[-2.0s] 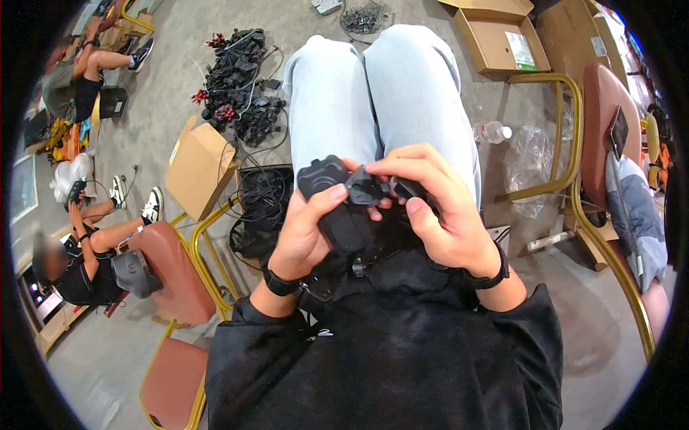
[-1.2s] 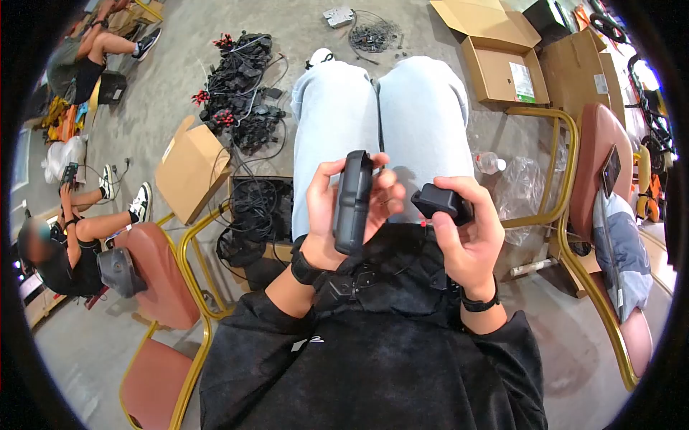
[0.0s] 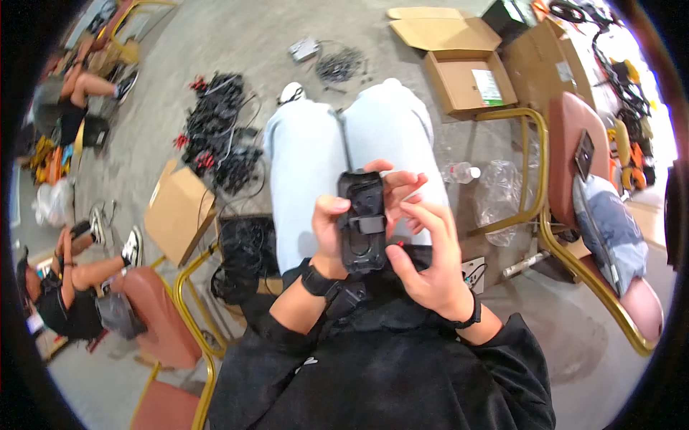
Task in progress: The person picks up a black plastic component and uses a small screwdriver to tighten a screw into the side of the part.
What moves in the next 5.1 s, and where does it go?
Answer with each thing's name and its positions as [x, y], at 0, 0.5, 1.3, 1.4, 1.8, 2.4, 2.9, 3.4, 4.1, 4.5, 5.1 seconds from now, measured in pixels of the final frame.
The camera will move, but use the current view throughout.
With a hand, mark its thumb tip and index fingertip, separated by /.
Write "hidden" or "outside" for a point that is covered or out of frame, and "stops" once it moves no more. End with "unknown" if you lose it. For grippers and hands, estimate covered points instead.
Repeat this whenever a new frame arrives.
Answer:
black oblong plastic casing: [363, 221] [421, 172] [579, 125] [578, 125] [569, 129] stops
black plastic component with cable: hidden hidden hidden hidden hidden hidden hidden hidden [286, 304] [313, 339] [313, 341]
pink padded chair with gold frame: [571, 204] [571, 204] [571, 204] [571, 204] [571, 204] [568, 212] [568, 215] [569, 213] [565, 218] stops
left hand: [340, 205]/[391, 161] [417, 152]/[433, 142] [366, 273]/[366, 258] [367, 279]/[367, 262] [364, 279]/[366, 263] [357, 274]/[361, 263] [375, 304]/[383, 283] [372, 297]/[368, 267] [275, 279]/[289, 268] [299, 323]/[325, 314] [303, 317]/[324, 322]
right hand: [392, 250]/[408, 204] [455, 206]/[444, 188] [579, 132]/[572, 129] [579, 131]/[573, 130] [538, 154]/[534, 151] [546, 175]/[542, 169] [542, 184]/[539, 179] [541, 189]/[535, 181] [450, 252]/[443, 246] [362, 293]/[362, 282] [352, 305]/[356, 297]

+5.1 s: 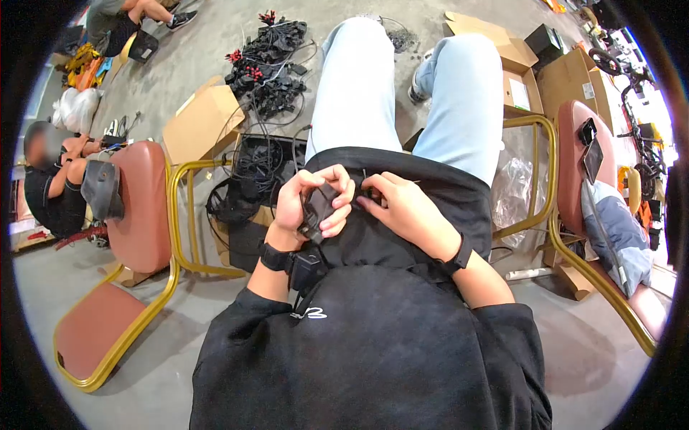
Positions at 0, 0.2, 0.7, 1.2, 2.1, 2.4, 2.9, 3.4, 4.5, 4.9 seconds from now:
black plastic component with cable: [318, 211] [319, 205] [335, 144] [386, 70] [468, 36] [444, 4] [393, 29] [401, 37] [398, 34] [396, 33]
small thin metal screwdriver: [366, 178] [373, 169] [395, 139] [440, 93] [488, 29] [497, 10] [422, 20] [415, 32] [412, 38] [409, 30]
left hand: [317, 175]/[338, 190] [319, 168]/[339, 182] [315, 116]/[340, 118] [359, 44]/[395, 49] [476, 54]/[467, 8] outside/[455, 10] [382, 8]/[407, 13] [389, 17]/[402, 23] [387, 17]/[396, 20] [383, 14]/[393, 20]
right hand: [367, 198]/[372, 192] [359, 190]/[372, 176] [398, 141]/[392, 145] [415, 121]/[420, 94] [477, 30]/[476, 40] [502, 22]/[477, 14] [432, 25]/[426, 28] [422, 42]/[419, 40] [417, 47]/[413, 45] [416, 42]/[414, 31]

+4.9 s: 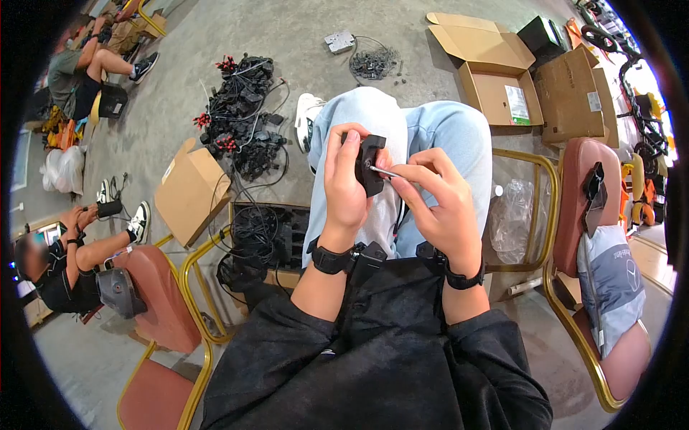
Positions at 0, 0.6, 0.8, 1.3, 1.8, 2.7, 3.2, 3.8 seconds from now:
black plastic component with cable: [370, 164] [378, 167] [374, 167] [380, 168] [377, 166] [379, 177] stops
small thin metal screwdriver: [388, 173] [392, 172] [398, 171] [394, 176] [400, 176] [403, 181] stops
left hand: [350, 133]/[365, 136] [361, 136]/[377, 136] [355, 135]/[373, 136] [364, 138]/[376, 141] [371, 136]/[382, 136] [365, 140]/[378, 152] stops
right hand: [398, 184]/[394, 168] [402, 185]/[403, 176] [406, 178]/[406, 175] [403, 188]/[406, 175] [407, 188]/[410, 186] [414, 192]/[412, 190] [410, 194]/[411, 187] [413, 191]/[414, 184]

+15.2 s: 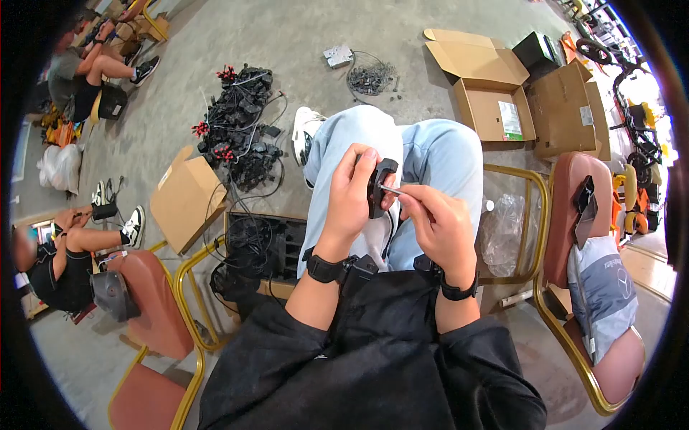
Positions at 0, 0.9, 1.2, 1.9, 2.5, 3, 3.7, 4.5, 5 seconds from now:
right hand: [404, 198]/[401, 193] [393, 213]/[396, 199] [394, 211]/[397, 205] [394, 207]/[390, 207] [400, 199]/[393, 217] [396, 205]/[391, 208] [397, 196]/[390, 208] [401, 196]/[396, 212] [401, 200]/[395, 197]

